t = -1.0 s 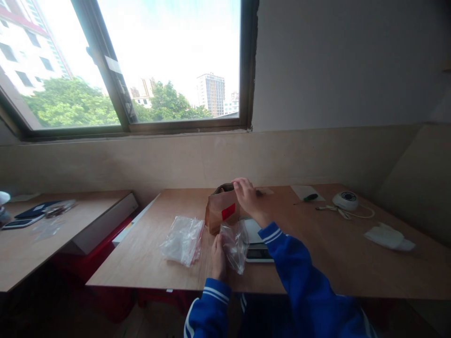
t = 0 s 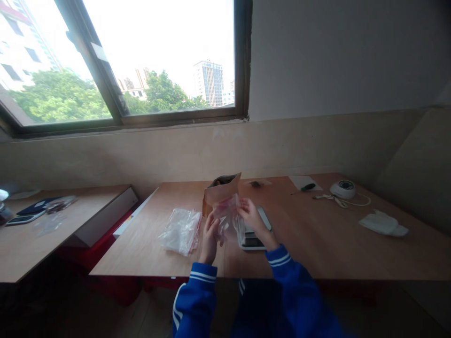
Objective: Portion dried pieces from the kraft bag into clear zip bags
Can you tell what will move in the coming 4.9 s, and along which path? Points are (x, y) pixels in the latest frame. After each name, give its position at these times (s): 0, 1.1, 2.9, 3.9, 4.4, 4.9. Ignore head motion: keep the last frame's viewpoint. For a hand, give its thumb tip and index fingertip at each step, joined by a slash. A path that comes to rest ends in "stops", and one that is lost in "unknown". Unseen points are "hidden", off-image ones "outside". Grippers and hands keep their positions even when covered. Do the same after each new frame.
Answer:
clear zip bag: (229, 219) (222, 225) hidden hidden hidden hidden
clear zip bag: (258, 184) (258, 184) hidden (241, 237) (247, 243) (264, 244)
bunch of dried peel pieces: (255, 185) (255, 185) hidden (238, 234) (240, 235) (260, 244)
left hand: (219, 219)/(219, 210) (204, 211)/(203, 211) (229, 220)/(235, 225) (234, 242)/(229, 245) (237, 241)/(233, 245) (237, 244)/(240, 244)
right hand: (235, 207)/(238, 202) (228, 214)/(228, 211) unknown

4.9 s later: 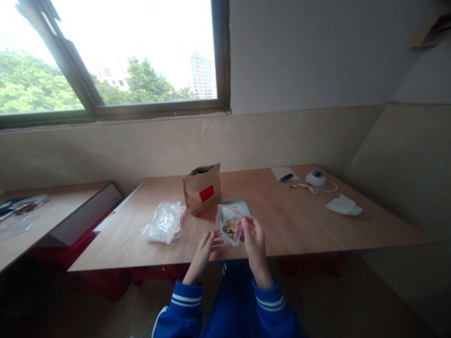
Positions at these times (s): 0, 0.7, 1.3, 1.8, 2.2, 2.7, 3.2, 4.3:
clear zip bag: (230, 225) (206, 212) (209, 213) (210, 215) (209, 215) stops
bunch of dried peel pieces: (230, 226) (209, 223) (211, 223) (196, 168) (195, 170) hidden hidden hidden
left hand: (215, 230)/(220, 231) (207, 219)/(207, 217) (212, 227)/(211, 222) (211, 227)/(209, 223) (210, 226)/(208, 225) (209, 226)/(207, 223) (209, 226)/(208, 223) (207, 224)/(208, 219)
right hand: (242, 218)/(240, 221) (213, 213)/(210, 217) (218, 209)/(219, 203) (196, 167)/(193, 164) (192, 174)/(188, 167) (192, 165)/(192, 172) (197, 168)/(199, 173) (215, 216)/(215, 213)

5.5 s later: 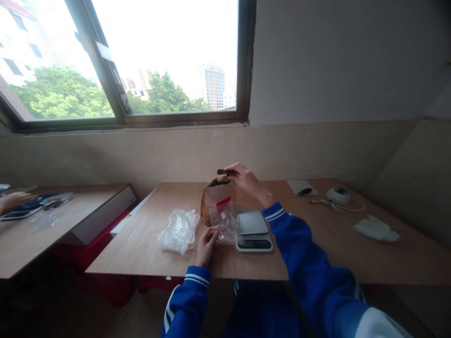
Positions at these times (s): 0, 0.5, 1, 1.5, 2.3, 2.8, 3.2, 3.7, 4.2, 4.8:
kraft paper bag with red label: (218, 197) (218, 197) (218, 197) (218, 197) (217, 197) (224, 205) (217, 195) (217, 198) (215, 199) (217, 205)
clear zip bag: (226, 223) (226, 222) (226, 223) (225, 223) (222, 230) (220, 237) (221, 239) (222, 242) (215, 240) (221, 240)
left hand: (219, 232)/(219, 231) (219, 232)/(219, 232) (219, 232)/(219, 232) (219, 231)/(219, 232) (216, 232)/(214, 224) (212, 240)/(212, 228) (212, 240)/(213, 228) (211, 240)/(213, 233) (208, 238)/(209, 234) (207, 236)/(212, 233)
right hand: (229, 175)/(225, 171) (225, 181)/(218, 180) (228, 177)/(225, 181) (225, 178)/(225, 184) (223, 174)/(223, 171) (236, 208)/(239, 201) (218, 195)/(234, 170) (220, 195)/(217, 178) (219, 210)/(215, 200) (226, 233)/(227, 227)

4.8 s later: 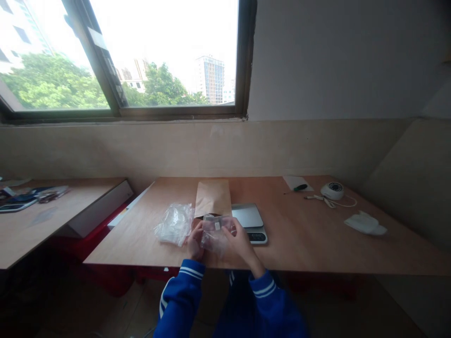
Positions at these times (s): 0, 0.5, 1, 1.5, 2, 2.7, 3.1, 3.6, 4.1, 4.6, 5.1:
clear zip bag: (217, 234) (218, 229) (202, 216) (180, 223) hidden hidden hidden hidden hidden hidden hidden
left hand: (204, 229)/(208, 226) (206, 214)/(208, 218) (190, 201)/(190, 200) (177, 205)/(173, 199) (220, 236)/(223, 233) (229, 231)/(234, 221) stops
right hand: (222, 227)/(223, 221) (224, 235)/(226, 234) (238, 236)/(234, 235) (280, 233)/(277, 231) (281, 235)/(278, 236) (272, 233)/(270, 228) (273, 230)/(263, 229) (262, 232)/(257, 234) (269, 232)/(267, 224) (266, 231)/(266, 228) (267, 232)/(267, 229)

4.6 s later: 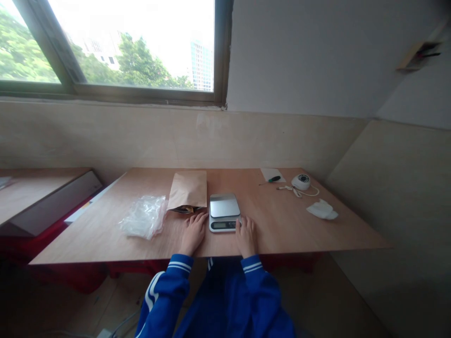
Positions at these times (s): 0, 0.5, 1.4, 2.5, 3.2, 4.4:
left hand: (203, 223)/(209, 215) (203, 224)/(209, 215) (202, 229)/(209, 219) (203, 231)/(209, 221) (179, 207)/(181, 194) (182, 188)/(184, 185)
right hand: (238, 221)/(239, 217) (239, 221)/(240, 219) (240, 228)/(231, 226) (243, 225)/(236, 219) (244, 225)/(239, 223) (194, 201)/(191, 199)

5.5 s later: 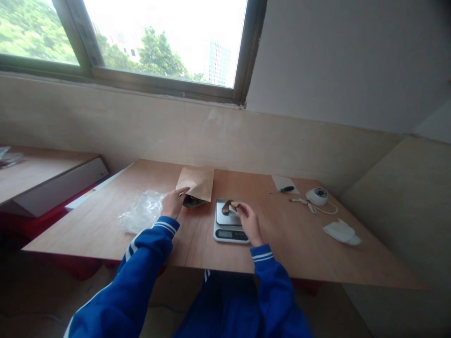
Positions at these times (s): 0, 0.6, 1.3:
right hand: (239, 207)/(237, 203) (238, 217)/(234, 212) (191, 204)/(192, 199)

